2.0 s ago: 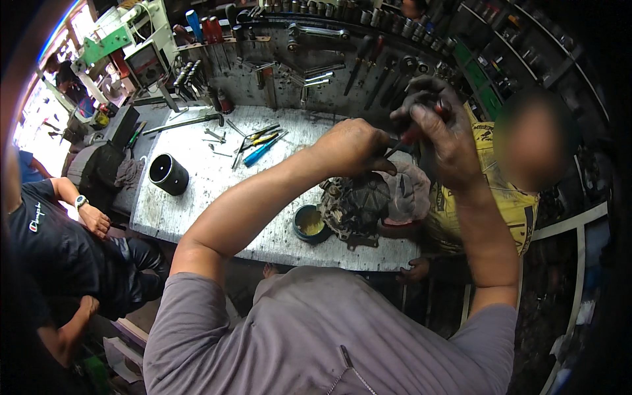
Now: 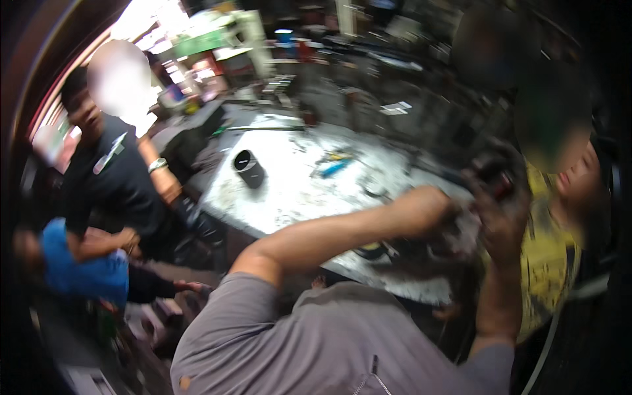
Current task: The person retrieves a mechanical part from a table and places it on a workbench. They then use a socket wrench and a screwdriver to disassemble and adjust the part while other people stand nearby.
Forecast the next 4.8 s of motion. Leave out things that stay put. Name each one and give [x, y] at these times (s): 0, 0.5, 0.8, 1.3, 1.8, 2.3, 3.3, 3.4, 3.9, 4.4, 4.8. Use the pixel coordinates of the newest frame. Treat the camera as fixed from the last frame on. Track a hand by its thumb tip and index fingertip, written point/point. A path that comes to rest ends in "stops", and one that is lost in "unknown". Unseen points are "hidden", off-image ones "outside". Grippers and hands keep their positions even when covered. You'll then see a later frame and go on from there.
red-handled screwdriver: [497, 186] [491, 204] [539, 233] [460, 281] [464, 276] [451, 189] [444, 182] [442, 183] [446, 183] [463, 192] [471, 210]
ribbed round metal housing: hidden hidden hidden [424, 222] [427, 231] [418, 211] [427, 204] [427, 204] [427, 206] [426, 213] [427, 205]
left hand: [445, 225]/[446, 215] [440, 243]/[439, 228] [436, 245]/[433, 228] [401, 235]/[439, 224] [430, 239]/[436, 237] [419, 212]/[421, 191] [403, 216]/[400, 204] [403, 216]/[400, 205] [400, 217]/[401, 204] [400, 233]/[423, 194] [412, 230]/[433, 208]
right hand: [470, 181]/[488, 143] [494, 199]/[508, 170] [565, 251]/[577, 229] [465, 284]/[463, 268] [453, 279]/[457, 266] [445, 201]/[446, 189] [439, 192]/[434, 180] [438, 192]/[434, 182] [440, 191]/[434, 184] [451, 201]/[450, 181] [463, 223]/[463, 205]

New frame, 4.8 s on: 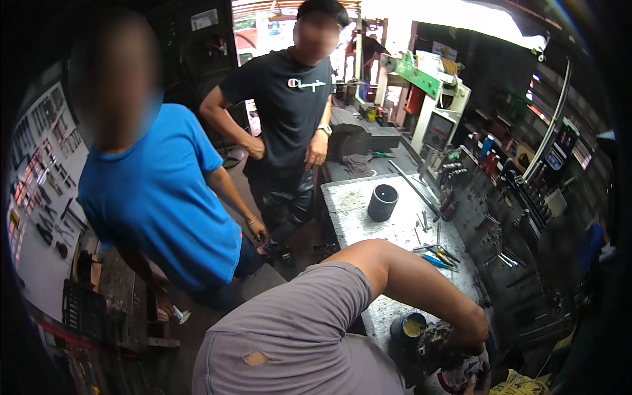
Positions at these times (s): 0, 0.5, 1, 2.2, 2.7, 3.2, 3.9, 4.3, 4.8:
red-handled screwdriver: [492, 368] [484, 390] outside outside [407, 393] hidden hidden hidden hidden
ribbed round metal housing: [464, 343] [458, 345] [486, 337] [474, 359] [474, 359] hidden hidden hidden hidden
dirty gray rag: [357, 164] [357, 164] [357, 164] [357, 164] [357, 164] [357, 164] [357, 164] [358, 169] [394, 210]
left hand: [441, 349]/[465, 348] [447, 348]/[466, 347] [477, 333]/[505, 337] [388, 259]/[386, 239] [279, 332]/[283, 315] [280, 333]/[279, 314] [353, 197]/[352, 185] [357, 175]/[355, 170] [391, 212]/[399, 203]
right hand: [472, 374]/[483, 363] [469, 382]/[476, 371] outside outside [396, 394]/[403, 391] [422, 363]/[432, 363] [370, 387]/[373, 384] [356, 394]/[360, 394] [355, 389]/[362, 386]

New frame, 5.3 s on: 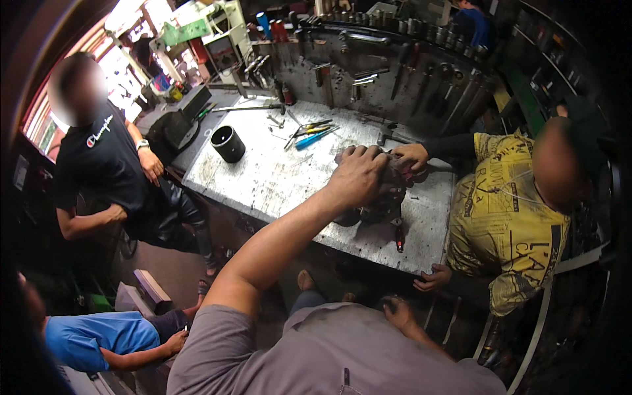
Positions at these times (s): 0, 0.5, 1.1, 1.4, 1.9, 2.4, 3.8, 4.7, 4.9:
dirty gray rag: [380, 178] [383, 177] [379, 178] [378, 178] [380, 181] [383, 184] [380, 183] [375, 249] [443, 183]
left hand: [386, 186]/[384, 156] [388, 177]/[387, 162] [392, 172]/[390, 158] [390, 173]/[390, 159] [390, 177]/[389, 161] [392, 173]/[391, 158] [393, 174]/[395, 161] [355, 237]/[346, 216] [303, 249]/[291, 233]
right hand: [385, 304]/[384, 297] [387, 292]/[386, 285] [395, 284]/[394, 278] [392, 285]/[390, 279] [390, 287]/[389, 282] [389, 288]/[386, 283] [395, 288]/[395, 282] [384, 246]/[375, 234] [431, 199]/[430, 183]

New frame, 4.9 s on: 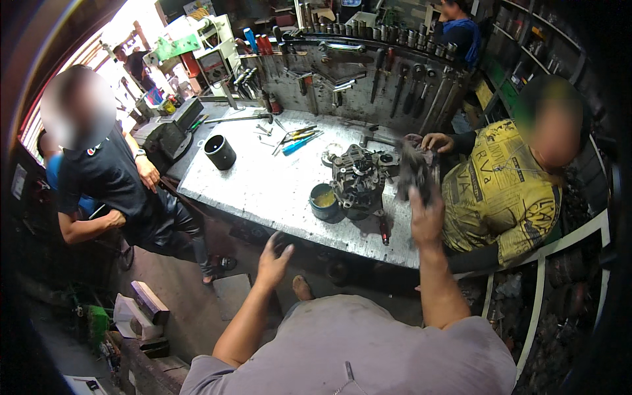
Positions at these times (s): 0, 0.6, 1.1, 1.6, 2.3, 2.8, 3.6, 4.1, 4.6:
dirty gray rag: [417, 173] [366, 158] [352, 173] [360, 173] [364, 157] [376, 169] [377, 146] [377, 155] [370, 169]
left hand: [291, 247]/[281, 233] [264, 339]/[254, 335] [265, 342]/[257, 342] [245, 309]/[239, 311] [250, 319]/[243, 321] [246, 317]/[241, 316] [247, 304]/[244, 302] [248, 325]/[241, 324] [257, 344]/[248, 343]
right hand: [407, 189]/[406, 175] [380, 173]/[370, 162] [365, 169]/[364, 150] [373, 164]/[371, 152] [368, 157]/[376, 145] [373, 179]/[372, 174] [390, 158]/[375, 144] [394, 169]/[373, 158] [378, 168]/[372, 151]

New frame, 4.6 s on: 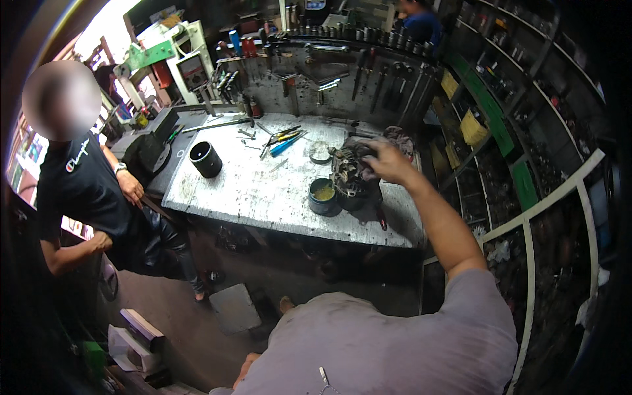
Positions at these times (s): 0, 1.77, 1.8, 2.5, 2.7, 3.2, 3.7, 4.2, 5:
dirty gray rag: [365, 158] [355, 159] [354, 155] [365, 146] [385, 126] [386, 140] [361, 150] [354, 146] [381, 120]
left hand: [267, 353]/[256, 354] [263, 340]/[253, 342] [263, 340]/[254, 344] [257, 337]/[248, 339] [263, 349]/[253, 350] [252, 332]/[244, 332] [259, 340]/[253, 344] [265, 336]/[257, 337] [257, 343]/[250, 343]
right hand: [373, 156]/[365, 142] [364, 158]/[361, 148] [365, 158]/[362, 149] [376, 152]/[374, 133] [379, 138]/[386, 125] [389, 149]/[387, 133] [369, 156]/[367, 138] [369, 154]/[365, 137] [388, 120]/[386, 111]

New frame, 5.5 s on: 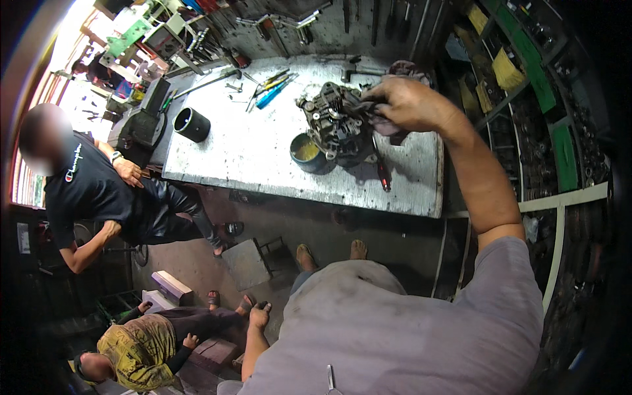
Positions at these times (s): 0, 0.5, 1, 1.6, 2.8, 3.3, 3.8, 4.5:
dirty gray rag: [379, 112] [376, 118] [372, 127] [371, 117] [349, 78] [364, 71] [399, 142] [253, 267]
left hand: [271, 305]/[266, 303] [285, 313]/[280, 312] [280, 301]/[276, 300] [257, 282]/[255, 282] [331, 337]/[330, 343] [300, 336]/[298, 339] [307, 348]/[303, 350] [244, 285]/[254, 264]
right hand: [373, 103]/[363, 94] [372, 106]/[360, 98] [369, 114]/[366, 110] [381, 120]/[384, 102] [352, 76]/[344, 60] [364, 73]/[360, 56] [396, 141]/[398, 126] [251, 267]/[243, 246]

